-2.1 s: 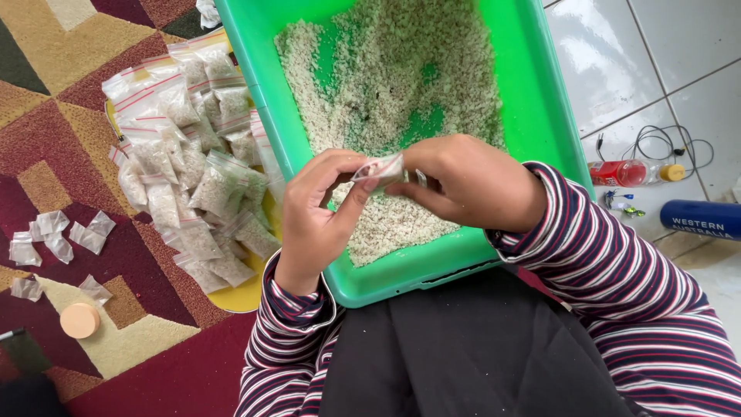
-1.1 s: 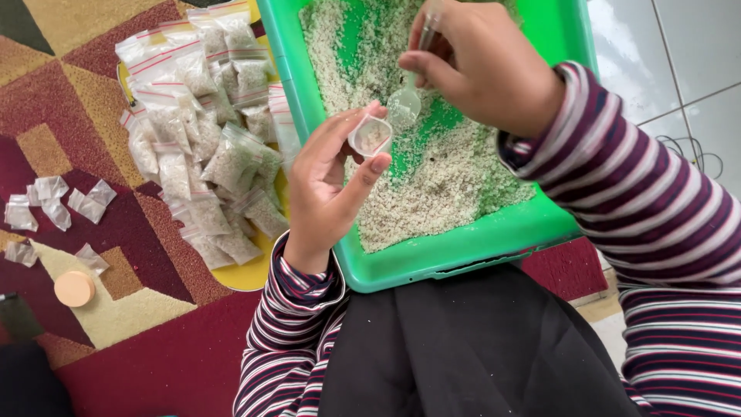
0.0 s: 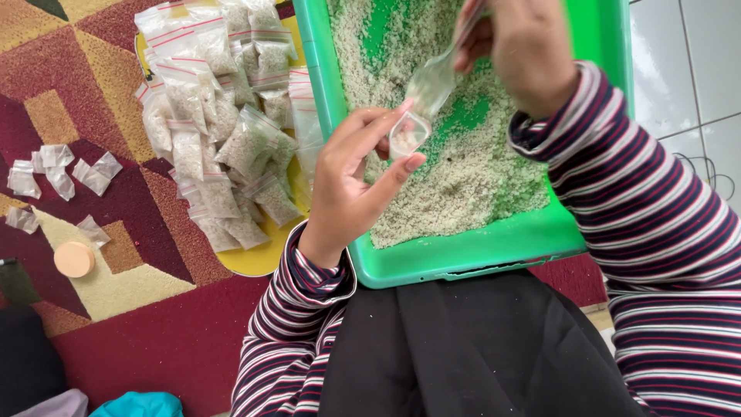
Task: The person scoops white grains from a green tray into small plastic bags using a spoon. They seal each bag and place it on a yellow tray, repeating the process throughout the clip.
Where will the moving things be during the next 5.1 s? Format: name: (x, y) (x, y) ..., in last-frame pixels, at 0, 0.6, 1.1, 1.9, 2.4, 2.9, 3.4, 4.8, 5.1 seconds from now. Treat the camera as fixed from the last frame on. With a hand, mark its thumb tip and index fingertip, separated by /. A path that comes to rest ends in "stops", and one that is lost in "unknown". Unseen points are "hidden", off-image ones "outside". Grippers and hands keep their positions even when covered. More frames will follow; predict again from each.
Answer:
clear plastic spoon: (449, 56) (510, 85) hidden hidden (474, 36) (468, 148) (477, 136) (457, 140) (464, 140)
small zip bag of grains: (408, 136) (407, 130) (393, 134) (398, 137) (416, 139) (400, 137) (407, 130) (420, 132) (426, 144)
left hand: (419, 158)/(406, 102) (419, 150)/(414, 105) (407, 153)/(395, 105) (411, 154)/(402, 108) (433, 153)/(413, 123) (410, 140)/(413, 115) (409, 138)/(407, 101) (410, 153)/(412, 147) (419, 159)/(416, 158)
right hand: outside/(461, 30) (628, 86)/(554, 60) (395, 81)/(405, 99) (390, 138)/(386, 145) outside/(490, 7) (459, 143)/(434, 135) (493, 175)/(450, 154) (416, 153)/(429, 142) (424, 158)/(440, 163)

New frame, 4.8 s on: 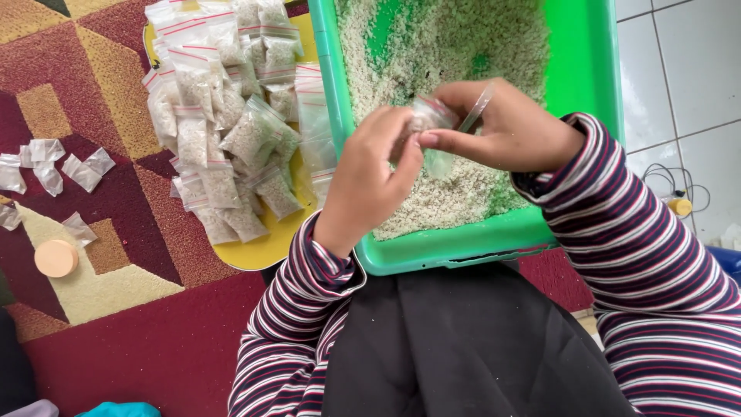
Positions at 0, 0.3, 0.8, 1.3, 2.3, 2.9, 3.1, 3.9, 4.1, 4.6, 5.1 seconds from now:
clear plastic spoon: (463, 127) (468, 130) (492, 114) (481, 117) (481, 140) (494, 123) (496, 107) (503, 114) (537, 86) (517, 110) (557, 73)
small zip bag of grains: (428, 118) (432, 133) (417, 100) (415, 120) (421, 142) (439, 135) (440, 130) (435, 122) (437, 121) (433, 120) (437, 127)
left hand: (419, 137)/(420, 133) (426, 146)/(422, 146) (409, 129)/(408, 106) (395, 120)/(399, 116) (416, 134)/(416, 127) (444, 155)/(415, 169) (437, 156)/(417, 169) (431, 153)/(410, 163) (427, 154)/(410, 162) (427, 152)/(416, 155) (431, 160)/(407, 168)
right hand: (424, 138)/(435, 131) (430, 148)/(444, 153) (430, 111)/(444, 105) (430, 113)/(435, 109) (425, 118)/(427, 131) (444, 99)/(452, 132) (442, 113)/(459, 121) (451, 93)/(461, 113) (496, 53)/(480, 86) (468, 87)/(465, 103) (509, 64)/(488, 64)

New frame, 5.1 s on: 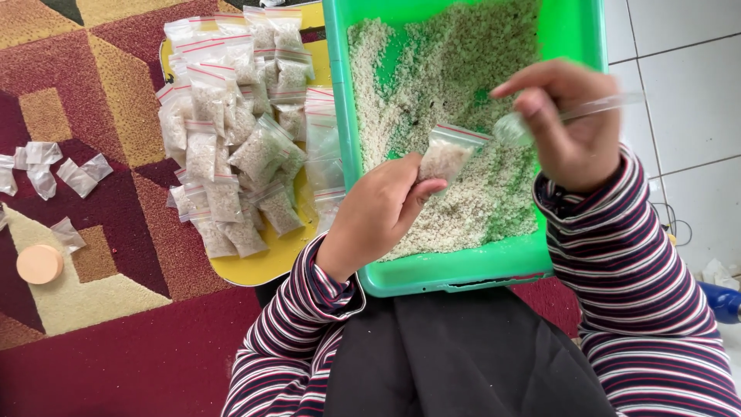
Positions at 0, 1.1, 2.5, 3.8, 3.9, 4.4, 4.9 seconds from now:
clear plastic spoon: (562, 115) (500, 152) (192, 110) (233, 135) (254, 152) (325, 209) (312, 217)
small zip bag of grains: (447, 156) (428, 153) (208, 116) (222, 111) stops
small zip bag of grains: hidden hidden (315, 233) (315, 233) (315, 233) (315, 233) (291, 235)
left hand: (440, 187)/(415, 193) (400, 211)/(373, 231) (164, 129)/(163, 153) (117, 120)/(127, 126) (135, 143)/(147, 145) (319, 236)/(313, 243) (260, 223)/(260, 218)
right hand: (518, 104)/(496, 102) (431, 141)/(445, 142) (203, 70)/(202, 81) (199, 109)/(218, 104) (234, 122)/(254, 126) (337, 179)/(341, 191) (307, 203)/(288, 203)

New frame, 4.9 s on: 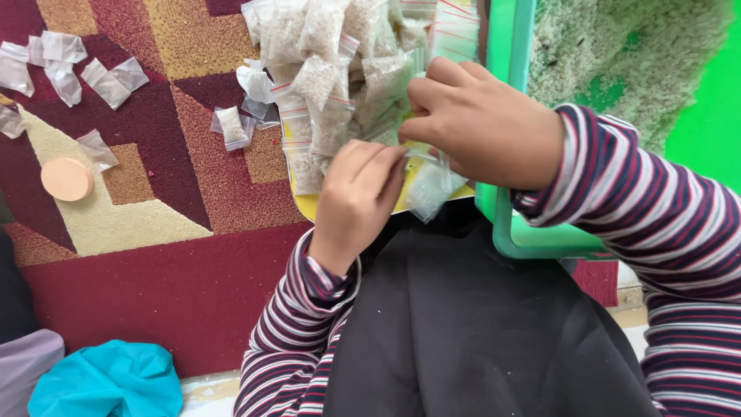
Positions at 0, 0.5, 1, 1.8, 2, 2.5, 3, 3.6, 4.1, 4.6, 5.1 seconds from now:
clear plastic spoon: (442, 158) (721, 205) outside (736, 189) (733, 198) (683, 179) (709, 184) hidden hidden outside (729, 191)
small zip bag of grains: (426, 176) (616, 183) (688, 172) (691, 154) (678, 150) (671, 136) (656, 156) (661, 144) (673, 139) (731, 123) (693, 130)
left hand: (404, 158)/(403, 151) (586, 181)/(587, 176) (674, 173)/(697, 159) (694, 143)/(653, 154) (689, 118)/(649, 137) (709, 124)/(642, 150) (645, 164)/(657, 147) (697, 163)/(677, 131) (697, 160)/(693, 119) (725, 146)/(686, 105) (682, 116)/(661, 122)
right hand: (437, 140)/(415, 138) (633, 180)/(628, 174) outside/(697, 188) (691, 172)/(684, 159) (706, 154)/(683, 176) (681, 141)/(666, 162) (709, 155)/(661, 139) (696, 158)/(665, 141) (728, 179)/(674, 138) outside outside/(712, 133)

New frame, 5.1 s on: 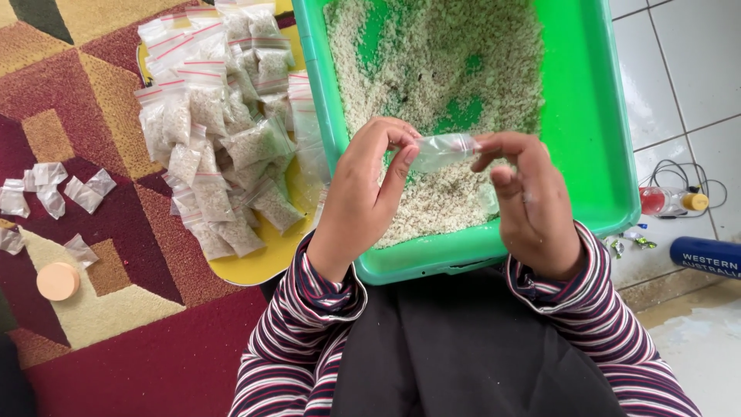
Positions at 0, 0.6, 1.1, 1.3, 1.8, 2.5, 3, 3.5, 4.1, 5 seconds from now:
clear plastic spoon: (509, 195) (504, 150) (500, 113) (443, 59) (432, 71) (419, 84) (432, 64) (444, 44) hidden hidden
small zip bag of grains: (442, 151) (424, 154) (411, 142) (405, 137) (406, 136) (407, 139) (413, 137) (407, 132) (398, 133) (398, 132)
left hand: (410, 145)/(412, 151) (436, 170)/(442, 125) (433, 161)/(422, 106) (420, 154)/(402, 96) (418, 150)/(409, 111) (418, 150)/(411, 117) (426, 153)/(413, 116) (419, 148)/(407, 108) (412, 144)/(400, 108) (409, 142)/(402, 114)
right hand: (510, 166)/(489, 145) (476, 188)/(445, 168) (497, 61)/(502, 91) (415, 91)/(420, 82) (390, 113)/(398, 108) (418, 53)/(414, 85) unknown

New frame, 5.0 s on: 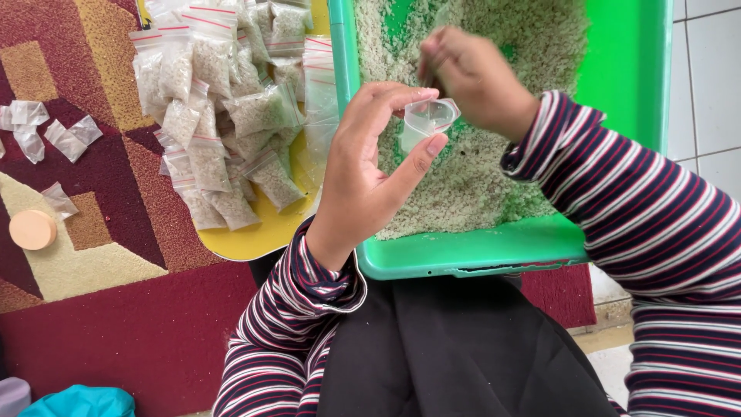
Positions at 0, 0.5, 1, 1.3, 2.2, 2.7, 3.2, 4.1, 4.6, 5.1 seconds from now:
clear plastic spoon: hidden (534, 30) (483, 32) hidden hidden hidden (462, 45) (496, 32) (523, 22) (553, 85)
small zip bag of grains: (427, 120) (441, 127) (440, 126) (432, 123) (426, 115) (435, 121) (419, 124) (431, 111) (438, 103) (443, 107)
left hand: (438, 134)/(435, 101) (456, 148)/(444, 102) (447, 144)/(448, 101) (442, 142)/(440, 97) (432, 131)/(430, 89) (443, 140)/(439, 91) (433, 136)/(431, 97) (437, 134)/(433, 81) (438, 130)/(421, 73) (444, 128)/(427, 74)
right hand: (425, 45)/(421, 74) outside outside/(497, 11) (425, 67)/(427, 77) (416, 69)/(421, 90) unknown

